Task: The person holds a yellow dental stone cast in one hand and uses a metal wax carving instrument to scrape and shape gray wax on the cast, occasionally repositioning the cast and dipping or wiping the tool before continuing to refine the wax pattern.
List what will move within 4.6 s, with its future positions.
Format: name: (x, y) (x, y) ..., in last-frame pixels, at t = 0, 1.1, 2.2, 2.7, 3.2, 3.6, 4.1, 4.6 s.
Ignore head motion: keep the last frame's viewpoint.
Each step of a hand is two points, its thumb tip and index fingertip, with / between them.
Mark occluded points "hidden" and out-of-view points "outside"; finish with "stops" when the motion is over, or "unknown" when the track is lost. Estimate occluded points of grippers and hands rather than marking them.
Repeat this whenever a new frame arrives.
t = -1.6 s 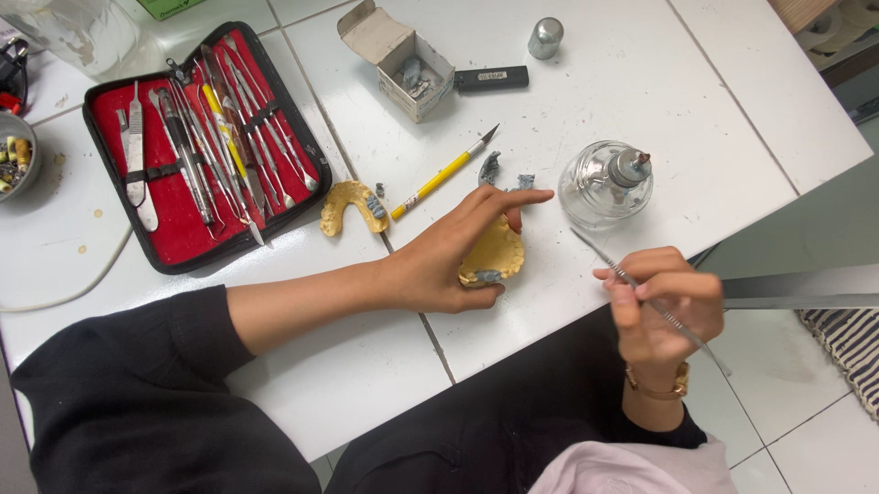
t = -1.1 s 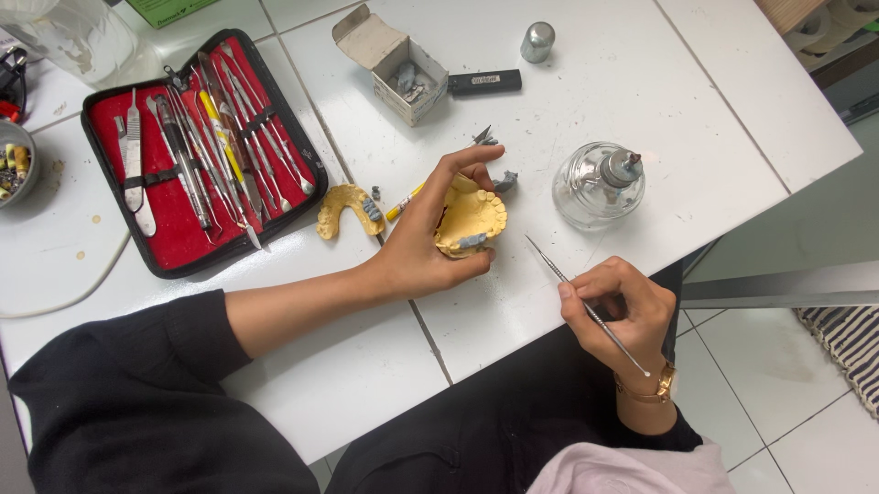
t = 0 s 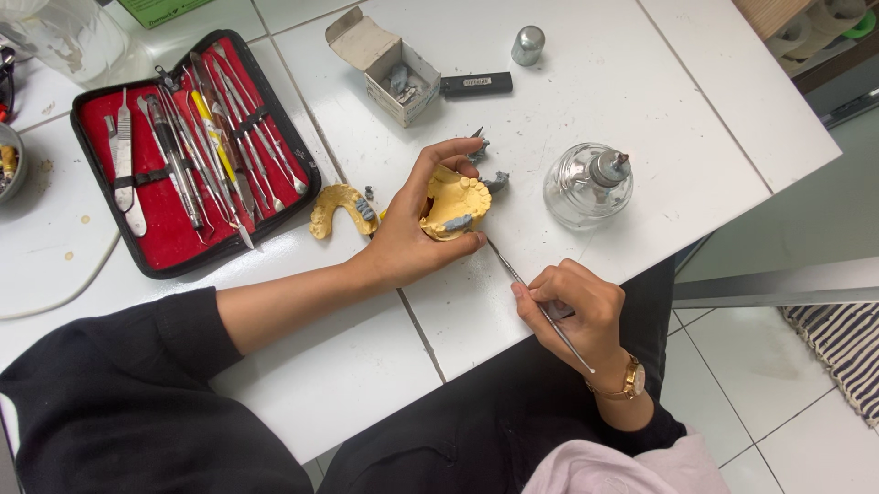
yellow dental stone cast with gray wax: (455, 204) (454, 209) (441, 190) (438, 189) (448, 199) stops
metal wax carving instrument: (540, 305) (497, 364) (550, 278) (515, 270) (509, 271) (505, 265) (503, 264) (502, 271)
left hand: (481, 245)/(476, 148) (480, 247)/(474, 152) (471, 222)/(455, 129) (468, 220)/(457, 127) (472, 237)/(473, 147) (466, 236)/(471, 148) (463, 239)/(469, 149) (462, 240)/(467, 156)
right hand: (517, 285)/(539, 302) (474, 332)/(498, 355) (535, 271)/(549, 268) (504, 257)/(522, 266) (496, 259)/(508, 263) (489, 253)/(502, 258) (487, 255)/(498, 254) (486, 259)/(500, 262)

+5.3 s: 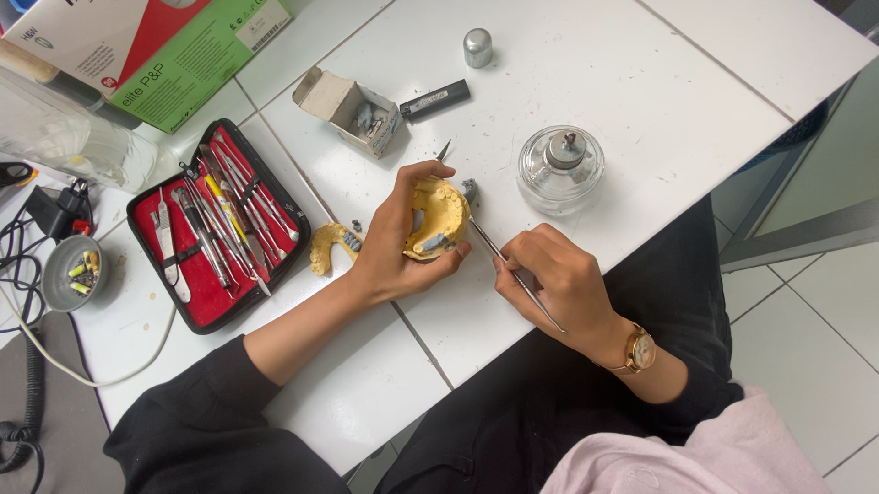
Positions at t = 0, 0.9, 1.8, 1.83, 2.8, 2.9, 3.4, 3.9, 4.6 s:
yellow dental stone cast with gray wax: (435, 220) (432, 217) (433, 211) (433, 209) (435, 190) (433, 187) (449, 190) (448, 194) (446, 198)
metal wax carving instrument: (516, 274) (513, 272) (517, 270) (518, 269) (548, 267) (548, 265) (540, 259) stops
left hand: (464, 249)/(444, 170) (460, 248)/(440, 169) (463, 241)/(446, 165) (463, 241)/(447, 164) (470, 218)/(443, 140) (470, 216)/(440, 138) (482, 224)/(459, 147) (480, 225)/(457, 148) (478, 232)/(461, 149)
right hand: (498, 266)/(510, 265) (494, 263)/(507, 264) (499, 258)/(515, 262) (499, 257)/(515, 261) (526, 249)/(548, 261) (528, 250)/(550, 263) (521, 242)/(543, 253) (514, 245)/(537, 254) (519, 245)/(545, 257)

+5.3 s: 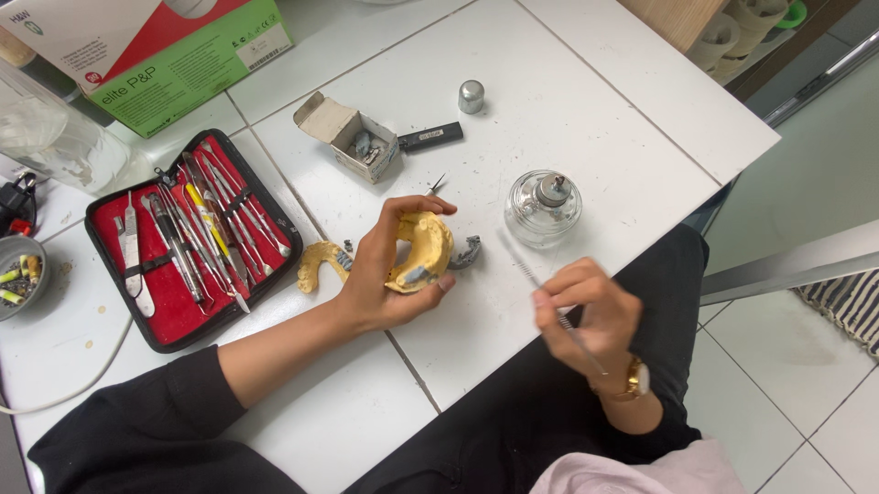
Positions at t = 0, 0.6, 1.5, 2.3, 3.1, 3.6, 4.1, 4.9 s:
yellow dental stone cast with gray wax: (420, 252) (443, 277) (472, 292) (477, 282) (471, 297) (472, 295) (465, 288) (467, 297)
metal wax carving instrument: (558, 312) (613, 243) (569, 263) (581, 255) (578, 277) (578, 299) (573, 308) (571, 323)
left hand: (450, 281)/(434, 210) (462, 315)/(462, 239) (482, 329)/(490, 263) (479, 325)/(493, 254) (473, 340)/(488, 269) (474, 339)/(486, 261) (474, 348)/(480, 254) (474, 354)/(487, 272)
right hand: (536, 292)/(551, 299) (597, 229)/(619, 238) (560, 259)/(573, 244) (569, 259)/(569, 249) (581, 274)/(565, 277) (543, 294)/(564, 284) (533, 300)/(557, 291) (524, 316)/(549, 307)

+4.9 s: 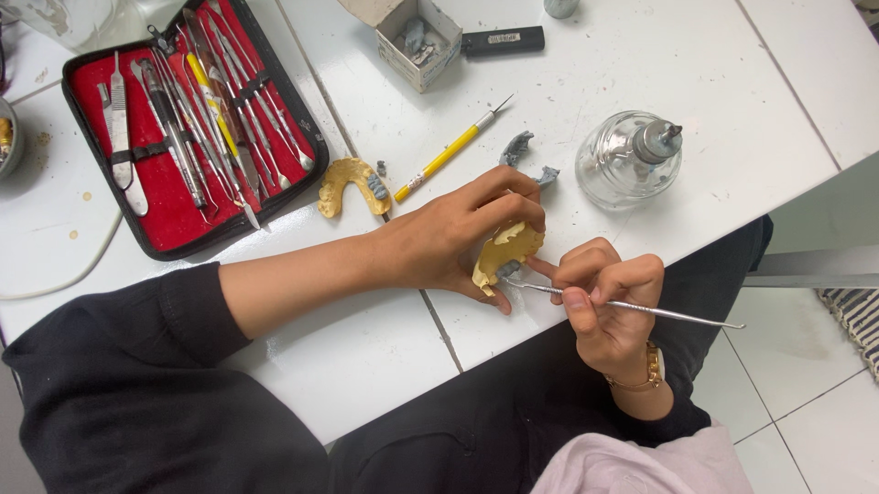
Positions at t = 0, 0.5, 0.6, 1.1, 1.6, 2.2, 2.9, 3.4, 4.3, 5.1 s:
left hand: (502, 317)/(539, 230) (501, 317)/(541, 235) (501, 317)/(541, 234) (502, 316)/(544, 235) (501, 316)/(547, 234) (500, 316)/(565, 231) (496, 315)/(571, 240) (502, 314)/(549, 229) stops

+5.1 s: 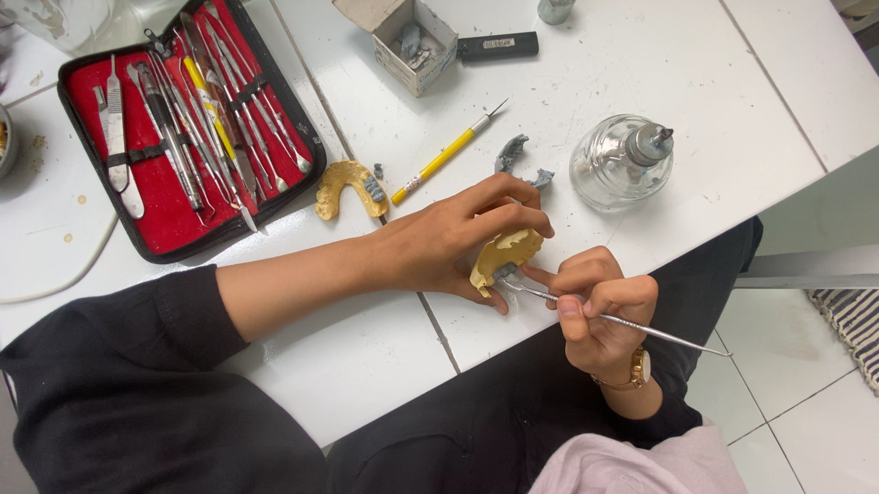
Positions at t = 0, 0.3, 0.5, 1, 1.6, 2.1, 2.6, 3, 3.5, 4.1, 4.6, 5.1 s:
metal wax carving instrument: (614, 318) (615, 317) (614, 317) (613, 318) (758, 233) (720, 234) (624, 299) (617, 309) stops
left hand: (502, 318)/(548, 235) (501, 319)/(549, 233) (501, 317)/(549, 233) (501, 318)/(548, 233) (500, 318)/(541, 225) (505, 319)/(534, 218) stops
right hand: (564, 290)/(595, 294) (567, 289)/(598, 293) (565, 291)/(596, 293) (569, 290)/(597, 294) (731, 198)/(758, 213) (692, 212)/(704, 207) (586, 284)/(620, 279) (574, 285)/(608, 287) stops

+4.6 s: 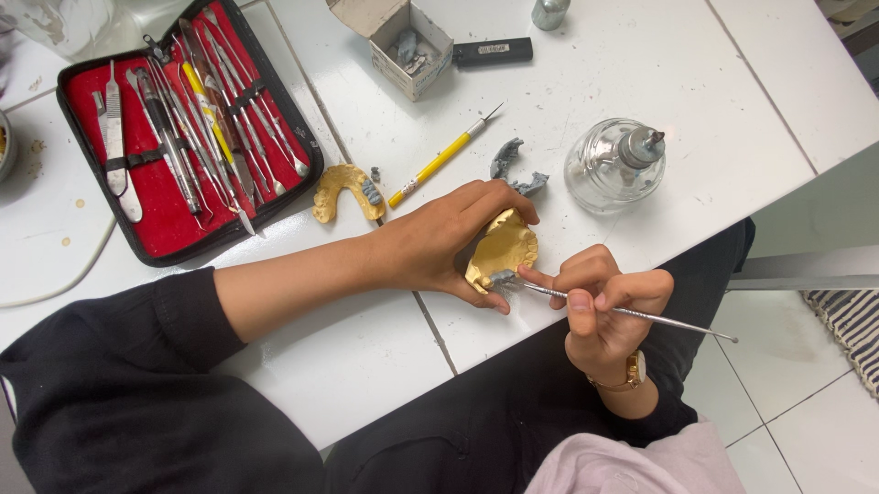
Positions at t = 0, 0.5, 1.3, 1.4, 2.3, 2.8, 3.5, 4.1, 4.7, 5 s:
yellow dental stone cast with gray wax: (503, 251) (502, 250) (500, 243) (498, 243) (496, 240) (492, 239) (489, 238) (487, 241) (484, 254) (484, 257)
metal wax carving instrument: (621, 310) (620, 308) (622, 298) (620, 298) (616, 296) (616, 298) (659, 265) (709, 200) (643, 287) (599, 327)
left hand: (501, 316)/(532, 220) (500, 315)/(531, 219) (498, 308)/(529, 214) (497, 309)/(529, 213) (493, 309)/(522, 211) (496, 304)/(522, 206) (492, 305)/(511, 203) (488, 298)/(515, 205) (494, 316)/(505, 224) (495, 325)/(500, 227)
right hand: (578, 285)/(610, 289) (576, 285)/(608, 286) (575, 275)/(607, 273) (574, 274)/(604, 273) (568, 274)/(599, 273) (569, 272)/(603, 274) (639, 240)/(677, 245) (686, 193)/(713, 196) (602, 263)/(644, 262) (560, 296)/(597, 298)

